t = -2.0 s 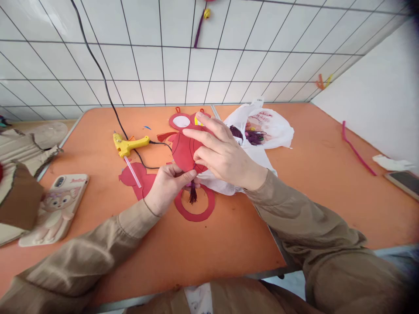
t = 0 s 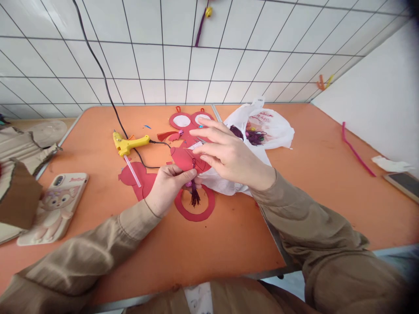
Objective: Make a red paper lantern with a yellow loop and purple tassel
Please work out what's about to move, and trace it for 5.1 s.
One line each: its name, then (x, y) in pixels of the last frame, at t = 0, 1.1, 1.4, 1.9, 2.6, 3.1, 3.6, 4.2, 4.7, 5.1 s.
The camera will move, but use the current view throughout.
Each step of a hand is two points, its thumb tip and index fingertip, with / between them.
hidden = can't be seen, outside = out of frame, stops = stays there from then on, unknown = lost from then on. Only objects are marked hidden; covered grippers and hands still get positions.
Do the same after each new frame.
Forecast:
red paper lantern with yellow loop: (189, 159) (185, 148) (181, 145) (186, 147) (191, 142) (186, 146) (188, 149) (187, 147) (185, 148) (186, 150)
purple tassel with pink bell: (194, 192) (190, 183) (188, 179) (188, 182) (187, 182) (190, 184) stops
left hand: (200, 169)/(199, 177) (195, 163)/(194, 169) (190, 159)/(190, 166) (195, 162)/(195, 167) (196, 166)/(197, 174) (199, 161)/(198, 167) (200, 163)/(198, 169) (196, 161)/(197, 169) (194, 159)/(188, 176) (194, 161)/(196, 170)
right hand: (203, 151)/(193, 160) (209, 139)/(203, 118) (211, 129)/(199, 123) (194, 150)/(192, 127) (190, 153)/(198, 120) (189, 159)/(191, 127) (190, 159)/(189, 132) (190, 159)/(187, 133) (193, 152)/(187, 143) (189, 157)/(188, 143)

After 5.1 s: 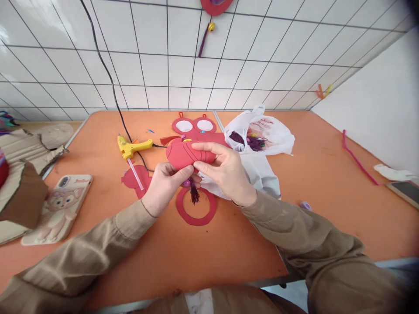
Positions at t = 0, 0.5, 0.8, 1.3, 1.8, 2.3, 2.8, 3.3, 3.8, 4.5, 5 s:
red paper lantern with yellow loop: (190, 154) (192, 151) (191, 153) (189, 153) (188, 152) (192, 153) (188, 153) (192, 150) (192, 151) (194, 143) (193, 146)
purple tassel with pink bell: (194, 189) (194, 188) (195, 189) (193, 187) (191, 187) (196, 189) (195, 189) (198, 188) (198, 182) (203, 184) (195, 174)
left hand: (197, 165)/(199, 174) (198, 166)/(197, 173) (195, 164)/(199, 170) (197, 166)/(200, 170) (195, 166)/(198, 169) (200, 169)/(203, 173) (193, 167)/(197, 173) (195, 173)/(198, 178) (196, 168)/(200, 170) (199, 169)/(200, 176) (194, 169)/(202, 164)
right hand: (192, 161)/(191, 148) (197, 160)/(195, 139) (197, 158)/(194, 141) (194, 162)/(192, 144) (194, 164)/(191, 144) (192, 161)/(194, 143) (200, 155)/(193, 144) (202, 154)/(196, 140) (200, 156)/(196, 140) (205, 151)/(198, 136) (206, 149)/(201, 136)

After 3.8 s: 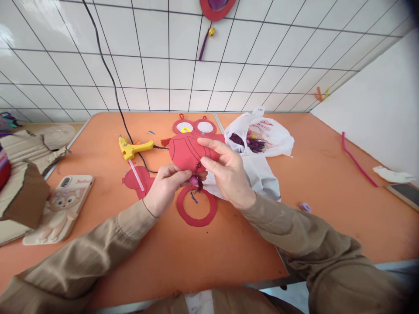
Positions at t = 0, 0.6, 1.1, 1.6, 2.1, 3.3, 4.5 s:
red paper lantern with yellow loop: (192, 152) (194, 144) (194, 148) (189, 148) (184, 131) (191, 144) (190, 142)
purple tassel with pink bell: (198, 182) (203, 185) (196, 175) (194, 173) (195, 170) (201, 172) (200, 171)
left hand: (196, 169)/(201, 171) (199, 170)/(201, 177) (195, 169)/(202, 165) (197, 159)/(203, 151) (197, 137)/(199, 137) (206, 146)/(205, 149) (202, 146)/(208, 151)
right hand: (201, 157)/(197, 141) (205, 153)/(199, 138) (206, 151)/(202, 138) (203, 153)/(192, 142) (204, 156)/(207, 156) (205, 155)/(208, 164) (206, 155)/(212, 165)

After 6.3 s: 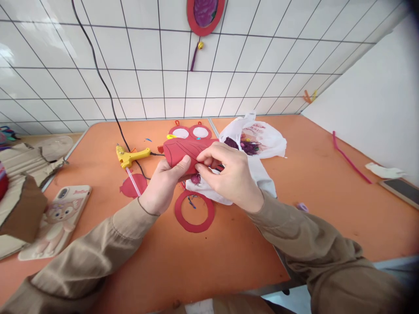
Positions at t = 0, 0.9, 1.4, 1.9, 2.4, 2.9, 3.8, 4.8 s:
red paper lantern with yellow loop: (187, 152) (190, 156) (199, 140) (198, 139) (185, 150) (181, 151) (186, 163) (188, 167)
purple tassel with pink bell: (196, 179) (195, 188) (195, 185) (199, 174) (194, 187) (201, 189) (205, 194) (196, 200)
left hand: (196, 154)/(201, 158) (190, 151)/(200, 160) (200, 169)/(202, 170) (193, 158)/(201, 165) (196, 162)/(197, 159) (193, 158)/(196, 159) (192, 163)/(198, 169) (195, 165)/(205, 170)
right hand: (202, 163)/(201, 166) (198, 151)/(200, 161) (208, 144)/(206, 155) (201, 153)/(204, 156) (201, 153)/(203, 155) (203, 168)/(203, 176) (201, 172)/(201, 179) (204, 172)/(209, 177)

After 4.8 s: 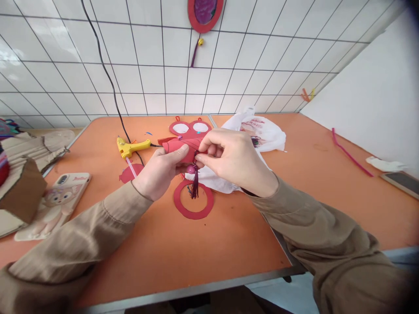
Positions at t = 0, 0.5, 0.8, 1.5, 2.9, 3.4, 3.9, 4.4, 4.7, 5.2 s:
red paper lantern with yellow loop: (187, 148) (192, 150) (192, 150) (192, 147) (199, 124) (194, 137) (194, 138) (193, 137) (191, 137) (195, 131)
purple tassel with pink bell: (194, 181) (193, 184) (193, 184) (187, 182) (186, 180) (185, 183) (184, 182) (184, 182) (185, 182) (191, 176)
left hand: (193, 144)/(203, 151) (204, 162)/(207, 162) (203, 162)/(205, 163) (199, 156)/(199, 162) (194, 153)/(197, 159) (195, 159)/(195, 164) (192, 159)/(192, 161) (192, 159)/(195, 161) (190, 159)/(193, 161) (185, 158)/(188, 159)
right hand: (202, 156)/(207, 158) (204, 157)/(208, 157) (203, 158)/(206, 159) (203, 130)/(222, 154) (196, 146)/(204, 158) (196, 140)/(204, 152) (195, 147)/(201, 155) (186, 153)/(196, 153) (186, 151)/(196, 158) (189, 149)/(194, 151)

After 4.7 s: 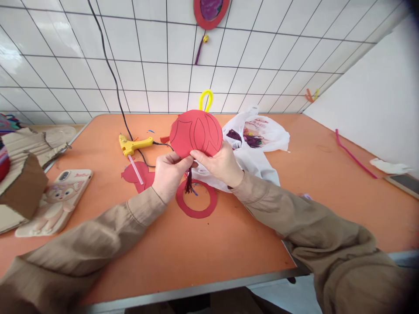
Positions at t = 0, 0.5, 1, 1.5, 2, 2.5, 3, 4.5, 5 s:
purple tassel with pink bell: (189, 181) (195, 174) (197, 170) (196, 171) (193, 175) (194, 177) (197, 174) (191, 178) (187, 179)
left hand: (194, 156)/(197, 159) (188, 156)/(192, 157) (199, 158)/(194, 162) (199, 159)/(194, 163) (200, 157)/(194, 164) (204, 160)/(203, 160) (197, 158)/(195, 166) stops
right hand: (190, 149)/(200, 156) (193, 146)/(198, 149) (192, 145)/(203, 151) (193, 144)/(203, 152) (196, 144)/(199, 150) (197, 141)/(201, 154) (197, 138)/(205, 152) (198, 140)/(202, 157) (190, 155)/(202, 162)

